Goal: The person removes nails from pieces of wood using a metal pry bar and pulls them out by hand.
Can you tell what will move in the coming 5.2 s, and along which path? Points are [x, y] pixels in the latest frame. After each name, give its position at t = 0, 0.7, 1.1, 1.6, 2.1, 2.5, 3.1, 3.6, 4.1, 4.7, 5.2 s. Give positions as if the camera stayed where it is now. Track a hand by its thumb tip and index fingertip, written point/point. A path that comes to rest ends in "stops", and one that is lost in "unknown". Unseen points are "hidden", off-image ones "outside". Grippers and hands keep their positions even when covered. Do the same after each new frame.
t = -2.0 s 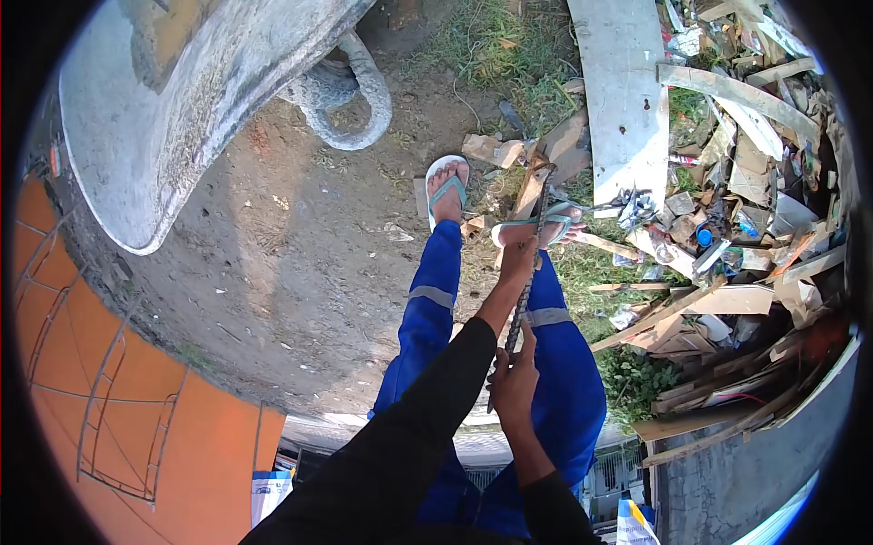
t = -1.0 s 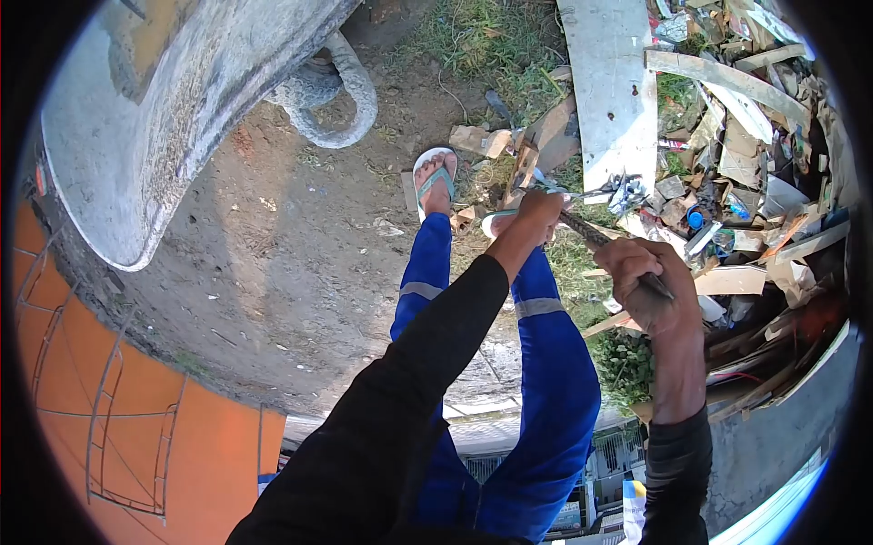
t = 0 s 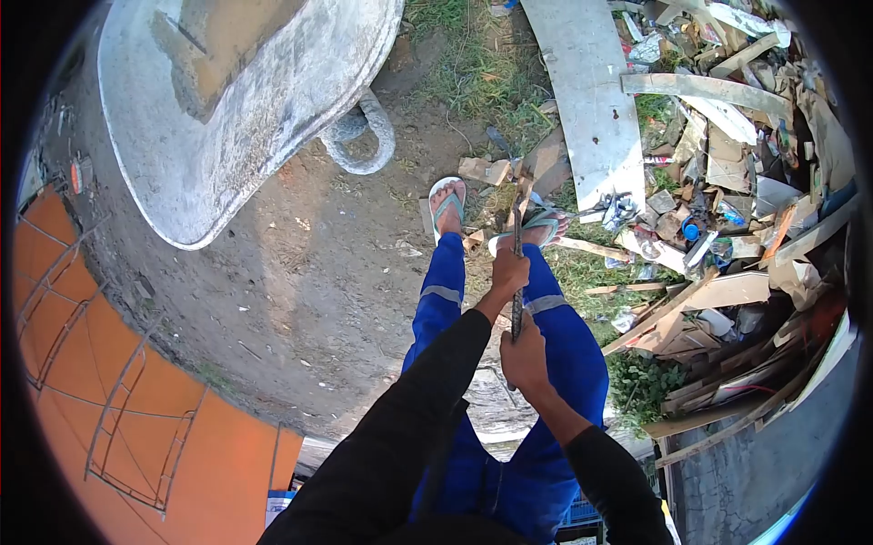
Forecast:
ribbed metal pry bar: [517, 279] [509, 276] [486, 282] [478, 269] [489, 270] [485, 264] [492, 264] [492, 263] [472, 252] [498, 264] [621, 313]
bunch of rusty nails: hidden hidden hidden hidden hidden hidden hidden hidden [478, 192] [397, 239] hidden
left hand: [528, 257]/[524, 264] [514, 282]/[509, 276] [502, 220]/[486, 216] [507, 196]/[494, 195] [508, 199]/[489, 196] [505, 202]/[494, 206] [510, 201]/[495, 204] [509, 199]/[494, 200] [489, 189]/[486, 190] [409, 226]/[406, 228] [479, 251]/[487, 241]
right hand: [506, 336]/[517, 321] [487, 362]/[496, 357] [458, 355]/[462, 350] [440, 346]/[444, 339] [465, 347]/[466, 344] [457, 336]/[454, 335] [465, 321]/[462, 323] [462, 312]/[457, 319] [442, 306]/[441, 313] [494, 277]/[496, 259] [656, 313]/[631, 327]

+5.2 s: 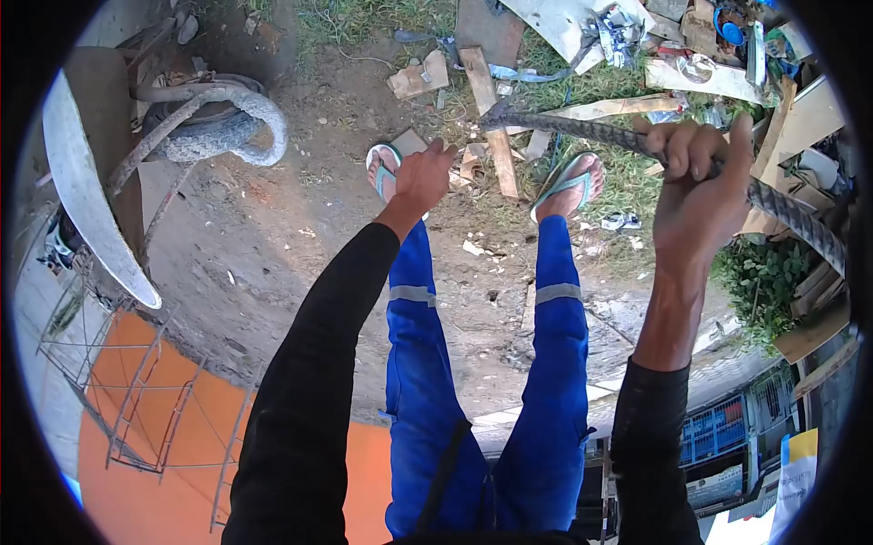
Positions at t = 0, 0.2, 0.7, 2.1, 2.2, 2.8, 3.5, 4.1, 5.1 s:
ribbed metal pry bar: [668, 150] [741, 212] [641, 314] [536, 225] [554, 221] [500, 215] [516, 214] [503, 197] [558, 208]
short thick wooden plank: [491, 123] [491, 123] [488, 159] [432, 167] stops
bunch of rusty nails: hidden hidden hidden [442, 209] [441, 286] [434, 291] [421, 277] [418, 270] [457, 218]
left hand: [443, 172]/[449, 153] [493, 161]/[512, 152] [488, 166]/[471, 145] [455, 197]/[458, 217] [455, 261]/[469, 296] [438, 264]/[447, 284] [427, 252]/[434, 269] [426, 244]/[430, 261] [473, 213]/[457, 217]
right hand: [742, 120]/[707, 176] [787, 174]/[777, 215] [643, 305]/[635, 295] [534, 232]/[538, 216] [550, 215]/[548, 232] [498, 220]/[500, 245] [508, 210]/[501, 230] [497, 200]/[505, 212] [540, 222]/[532, 240]

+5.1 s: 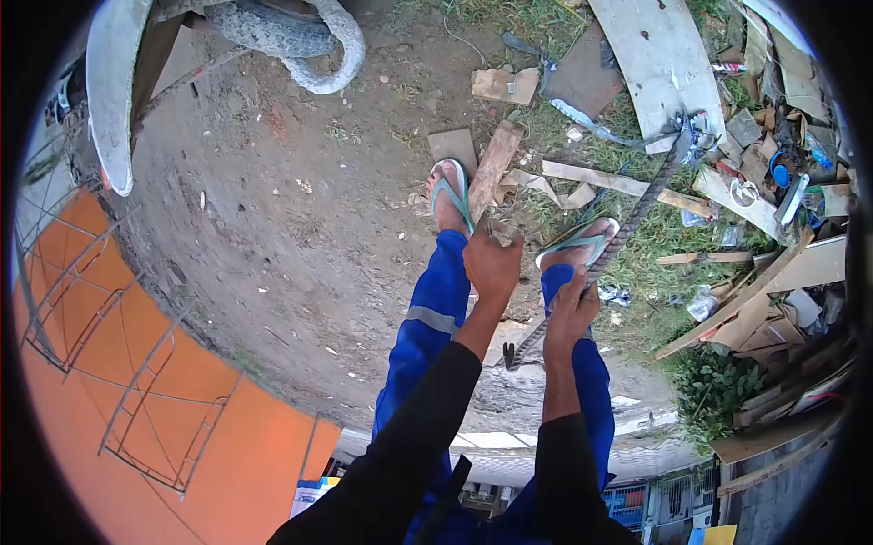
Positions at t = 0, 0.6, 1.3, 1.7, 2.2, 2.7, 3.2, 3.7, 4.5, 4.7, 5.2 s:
ribbed metal pry bar: [600, 264] [621, 314] [570, 245] [579, 214] [568, 161] [555, 208] [562, 222] [511, 238] [517, 234] [538, 238] [506, 228]
short thick wooden plank: [491, 172] [490, 171] [487, 176] [475, 179] [468, 177] [468, 176] [472, 177] [476, 182] stops
bunch of rusty nails: [501, 236] hidden hidden [461, 173] [459, 174] [462, 175] [461, 176] [465, 178] stops
left hand: [519, 237]/[501, 234] [505, 167]/[481, 144] [492, 195]/[484, 169] [473, 185]/[467, 166] stops
right hand: [580, 271]/[563, 284] [630, 313]/[628, 309] [584, 281]/[587, 265] [601, 235]/[599, 218] [593, 160]/[593, 155] [576, 234]/[577, 219] [569, 239]/[564, 259] [505, 251]/[501, 263] [500, 273]/[520, 256] [537, 263]/[546, 258] [503, 250]/[514, 223]

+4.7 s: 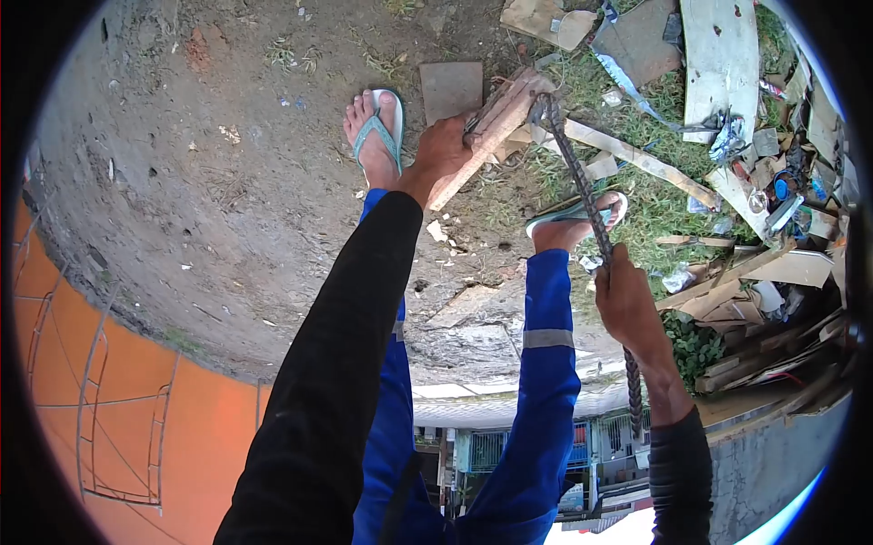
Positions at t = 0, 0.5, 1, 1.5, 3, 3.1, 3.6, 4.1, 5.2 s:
ribbed metal pry bar: [602, 234] [575, 221] [541, 216] [559, 217] [622, 229] [635, 230] [623, 190] [690, 216] [760, 169]
short thick wooden plank: [487, 136] [489, 136] [490, 139] [491, 141] [550, 132] [550, 132] [550, 132] [550, 132] [562, 147]
left hand: [473, 137]/[473, 112] [482, 139]/[473, 112] [486, 148]/[479, 124] [487, 143]/[480, 113] [622, 217]/[573, 185] [636, 221]/[584, 200] [629, 170]/[607, 173] [690, 189]/[670, 191] [578, 127]/[537, 111]
right hand: [601, 268]/[609, 260] [571, 253]/[584, 216] [530, 249]/[550, 216] [553, 252]/[570, 215] [632, 264]/[636, 235] [643, 269]/[646, 238] [645, 259]/[647, 226] [720, 304]/[724, 282] [748, 140]/[737, 147]

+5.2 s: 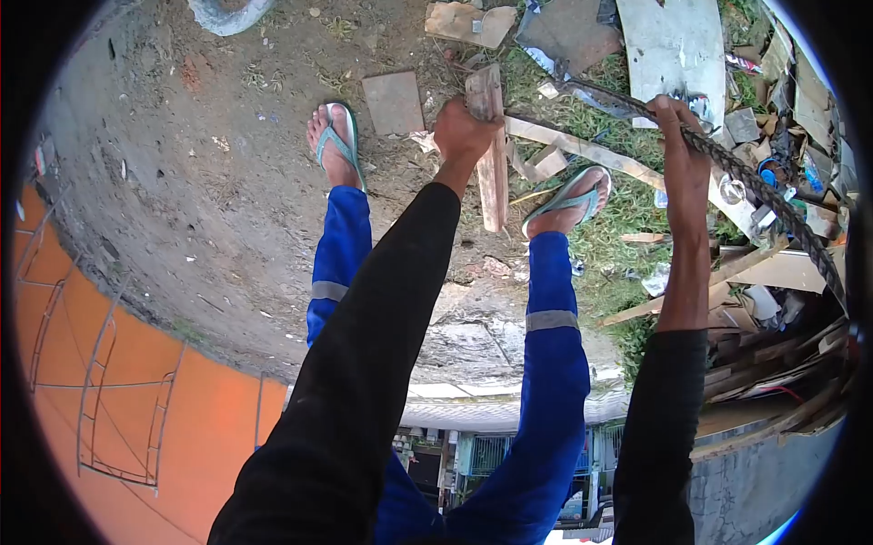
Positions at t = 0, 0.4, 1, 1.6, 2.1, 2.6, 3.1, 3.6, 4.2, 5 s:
ribbed metal pry bar: [689, 136] [701, 152] [563, 161] [608, 185] [586, 170] [609, 173] [639, 215] [610, 283] [559, 205] [572, 105]
short thick wooden plank: [490, 143] [443, 111] [461, 105] [465, 107] [467, 107] [466, 109] [464, 109] [443, 122] [430, 121] [428, 120]
bunch of rusty nails: hidden hidden hidden hidden hidden hidden hidden [419, 99] [417, 118] hidden
left hand: [503, 122]/[465, 111] [465, 93]/[429, 78] [480, 111]/[445, 68] [489, 117]/[460, 89] [491, 116]/[461, 85] [490, 117]/[457, 84] [481, 117]/[453, 85] [443, 104]/[423, 90] [421, 125]/[417, 102] [424, 125]/[416, 101]
right hand: [663, 102]/[657, 115] [688, 125]/[668, 157] [563, 176]/[572, 148] [600, 191]/[596, 199] [590, 181]/[597, 185] [608, 182]/[619, 198] [629, 221]/[640, 228] [606, 311]/[605, 289] [521, 188]/[523, 180] [605, 89]/[606, 92]

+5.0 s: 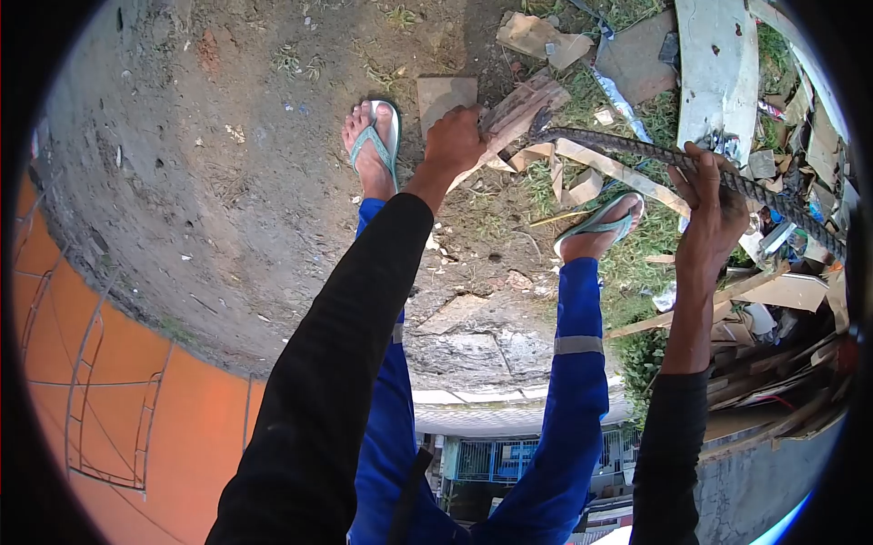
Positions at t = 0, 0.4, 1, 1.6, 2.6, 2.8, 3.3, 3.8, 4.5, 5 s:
ribbed metal pry bar: [675, 158] [691, 147] [699, 155] [694, 290] [693, 340] [653, 374] [546, 346] [655, 321] [663, 364] [489, 318]
short thick wooden plank: [494, 134] [495, 129] [499, 128] [507, 176] [516, 187] stops
left hand: [488, 138]/[480, 111] [488, 137]/[482, 110] [485, 133]/[483, 111] [521, 170]/[504, 150] [696, 316]/[691, 323] [657, 354]/[654, 365] [554, 357]/[543, 359] [649, 297]/[640, 298] [667, 336]/[658, 343] [485, 337]/[482, 315]
right hand: [711, 154]/[701, 151] [717, 138]/[710, 131] unknown

